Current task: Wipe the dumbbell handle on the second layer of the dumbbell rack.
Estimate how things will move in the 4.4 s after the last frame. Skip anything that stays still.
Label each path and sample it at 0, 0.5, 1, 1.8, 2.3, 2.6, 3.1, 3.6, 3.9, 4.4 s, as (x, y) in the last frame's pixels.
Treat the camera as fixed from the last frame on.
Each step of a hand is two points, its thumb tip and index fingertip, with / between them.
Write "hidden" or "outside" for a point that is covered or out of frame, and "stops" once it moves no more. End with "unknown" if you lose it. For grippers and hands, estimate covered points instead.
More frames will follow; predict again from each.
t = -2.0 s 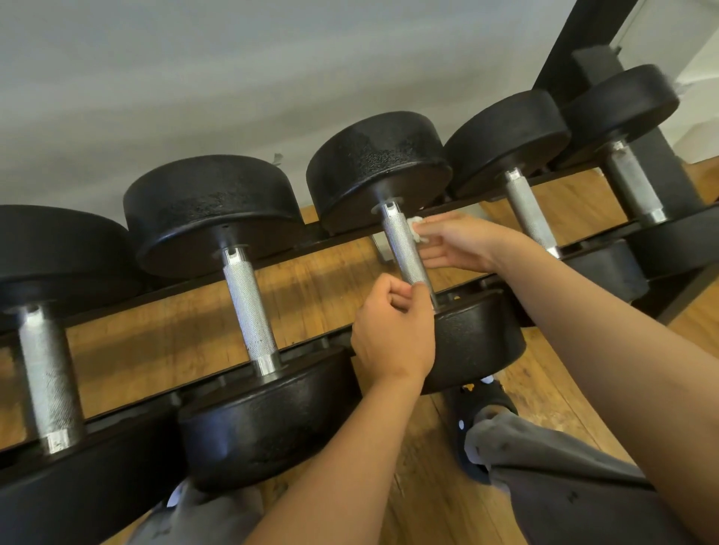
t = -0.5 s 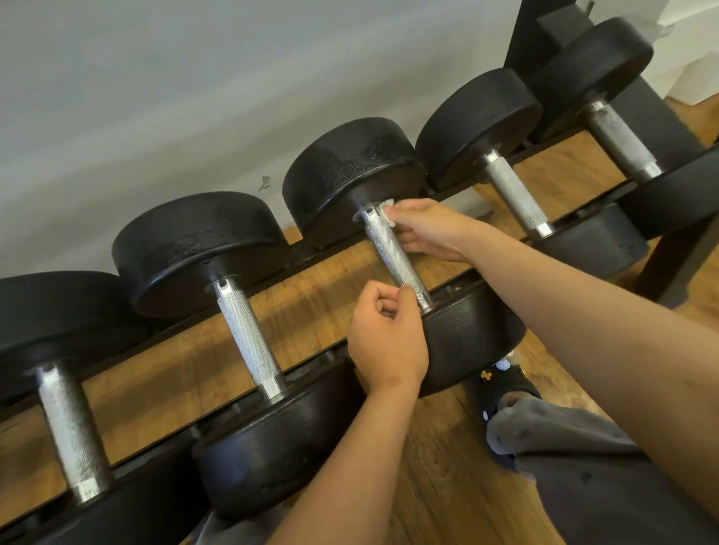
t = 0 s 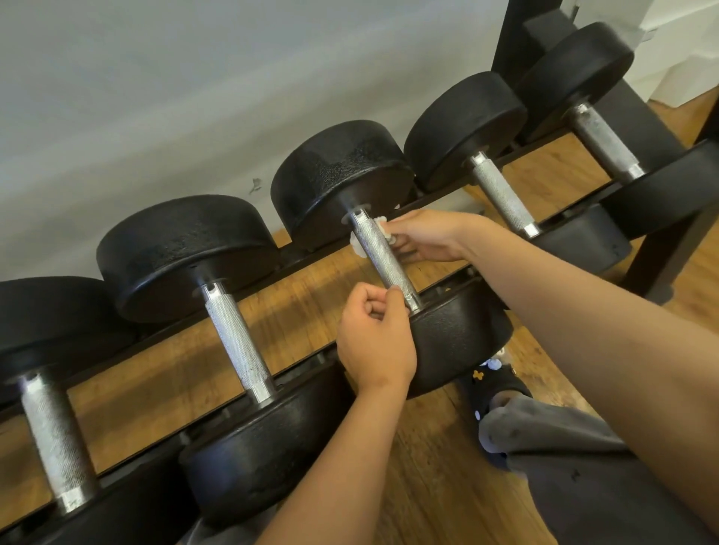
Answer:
small crumpled white wipe: (379, 233) (388, 229) (376, 216) (381, 223) (384, 227) (377, 217) (390, 237) (400, 248) (402, 256) (411, 270)
right hand: (374, 230)/(370, 245) (375, 226)/(377, 241) (370, 214)/(369, 219) (377, 228)/(371, 232) (377, 233)/(379, 238) (371, 219)/(372, 224) (381, 236)/(389, 249) (392, 245)/(414, 257) (396, 250)/(420, 263) (403, 271)/(418, 285)

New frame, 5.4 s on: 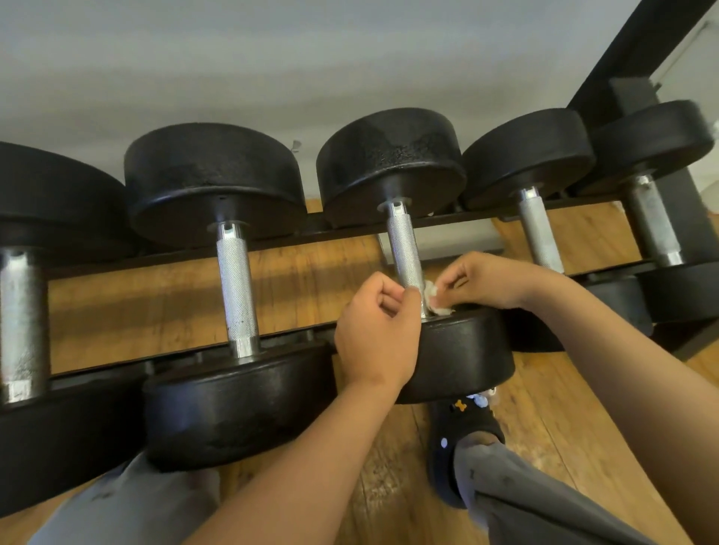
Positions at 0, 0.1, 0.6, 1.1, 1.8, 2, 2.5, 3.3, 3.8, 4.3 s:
small crumpled white wipe: (435, 299) (436, 299) (422, 297) (422, 300) (424, 290) (416, 260) (413, 246) (410, 222) (416, 295) (429, 284)
left hand: (411, 286)/(411, 305) (410, 281)/(410, 305) (401, 295)/(410, 311) (411, 294)/(413, 309) (410, 294)/(410, 309) (409, 295)/(410, 308) (411, 292)/(411, 307) (411, 294)/(410, 307) (405, 293)/(402, 268) (445, 301)/(428, 294)
right hand: (424, 304)/(431, 312) (424, 307)/(432, 311) (422, 313)/(429, 303) (421, 310)/(428, 299) (422, 306)/(429, 294) (411, 265)/(423, 262) (401, 254)/(414, 248) (397, 223)/(407, 239) (403, 310)/(426, 301) (464, 292)/(437, 290)

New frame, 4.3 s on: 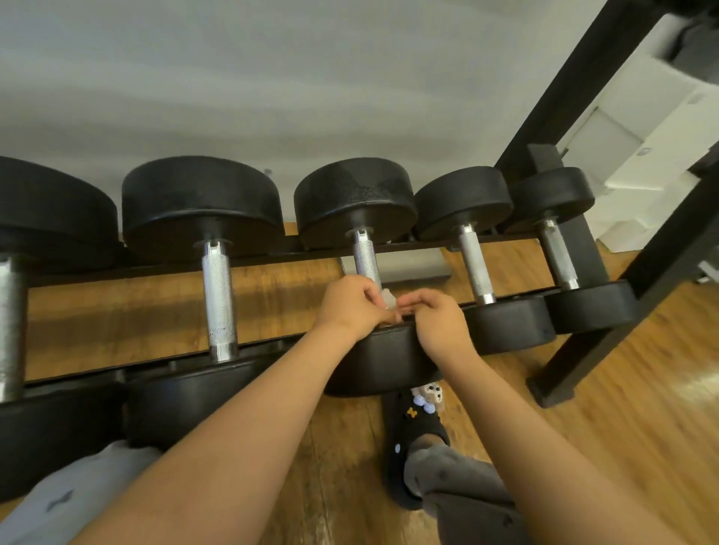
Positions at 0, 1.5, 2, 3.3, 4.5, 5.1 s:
small crumpled white wipe: (388, 300) (366, 313) (367, 326) (366, 321) (354, 282) (354, 250)
left hand: (400, 314)/(386, 308) (381, 314)/(372, 306) (383, 321)/(371, 319) (380, 311)/(374, 306) (365, 276)/(358, 274) (360, 237)/(355, 240)
right hand: (416, 307)/(394, 305) (425, 290)/(411, 314) (423, 287)/(410, 314) stops

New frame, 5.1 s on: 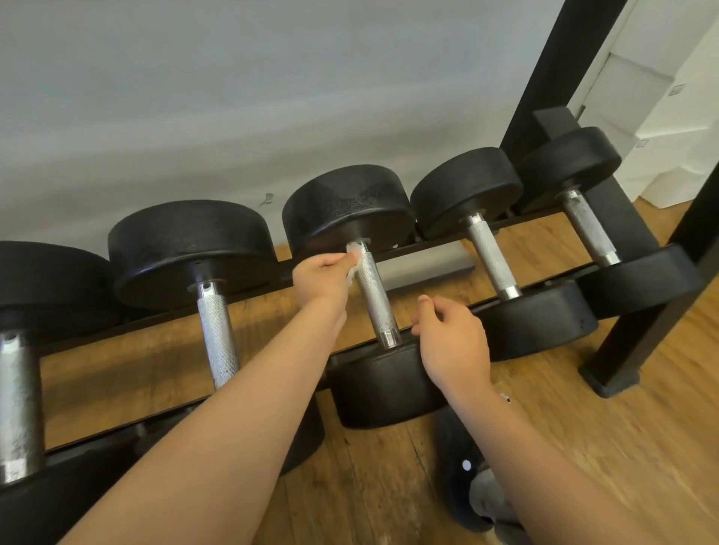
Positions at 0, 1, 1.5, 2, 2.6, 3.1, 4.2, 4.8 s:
small crumpled white wipe: (353, 265) (359, 258) (376, 325) (382, 335) (342, 453) (259, 468) (602, 308) (584, 263)
left hand: (356, 251)/(352, 255) (360, 251)/(356, 260) (388, 310)/(376, 319) (387, 335)/(383, 334) (344, 456)/(340, 408) (273, 445)/(277, 401) (508, 278)/(516, 295) (507, 281)/(516, 294)
right hand: (429, 294)/(415, 324) (428, 293)/(414, 325) (427, 293)/(420, 331) (419, 296)/(410, 309) (337, 468)/(374, 352) (236, 503)/(232, 421) (597, 310)/(601, 303) (586, 263)/(582, 254)

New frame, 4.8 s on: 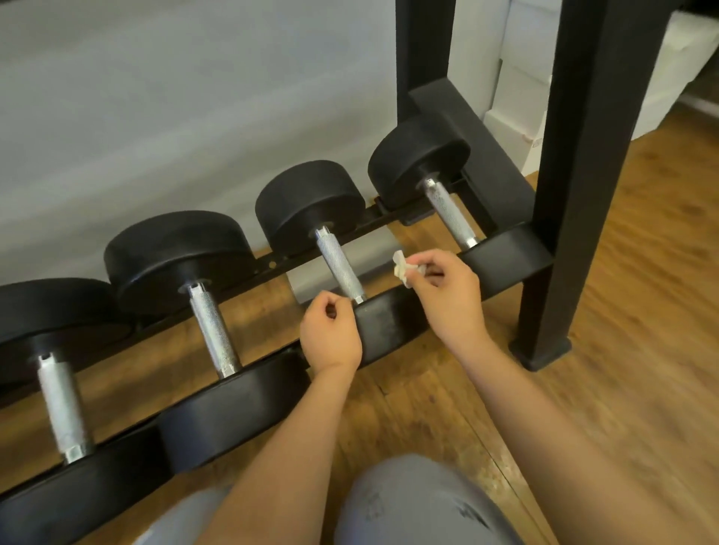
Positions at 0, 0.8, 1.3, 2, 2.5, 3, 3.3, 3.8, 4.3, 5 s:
small crumpled white wipe: (404, 269) (337, 233) (334, 236) (337, 238) (336, 240) (338, 233) (332, 236) (340, 240) (347, 251) (346, 249)
left hand: (339, 297)/(350, 309) (342, 298)/(352, 310) (343, 299)/(351, 312) (346, 299)/(352, 312) (347, 298)/(351, 312) (349, 294)/(355, 306) stops
right hand: (406, 268)/(402, 259) (338, 229)/(331, 238) (339, 229)/(336, 240) (341, 233)/(337, 249) (334, 240)/(336, 244) (337, 229)/(336, 248) (336, 224)/(333, 241) (342, 239)/(343, 260) (344, 238)/(343, 256) (345, 245)/(336, 251)

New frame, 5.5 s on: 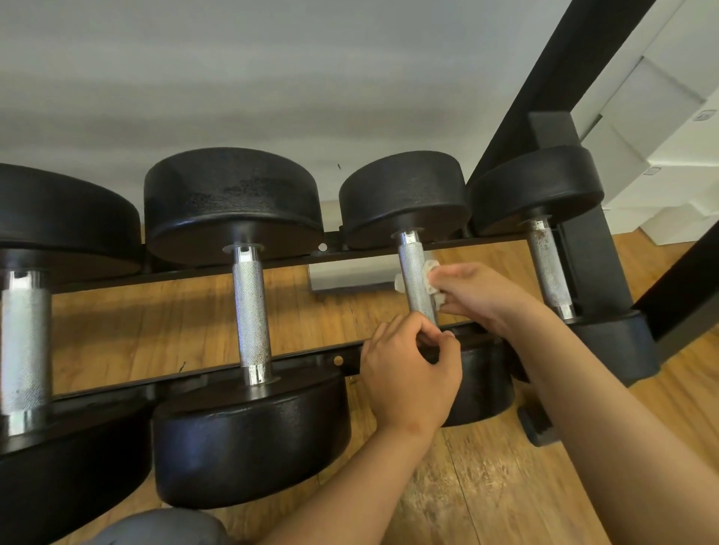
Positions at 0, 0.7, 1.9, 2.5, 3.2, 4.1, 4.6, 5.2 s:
small crumpled white wipe: (428, 279) (435, 289) (438, 315) (438, 326) (422, 305) (425, 300) (411, 246) (412, 262)
left hand: (450, 333)/(446, 346) (453, 334)/(447, 348) (455, 335)/(449, 347) (409, 326)/(417, 339) (420, 332)/(424, 350) stops
right hand: (427, 275)/(416, 272) (430, 285)/(431, 289) (437, 320)/(442, 318) (426, 321)/(434, 318) (420, 304)/(430, 302) (422, 299)/(431, 296) (418, 245)/(417, 233) (420, 259)/(413, 249)

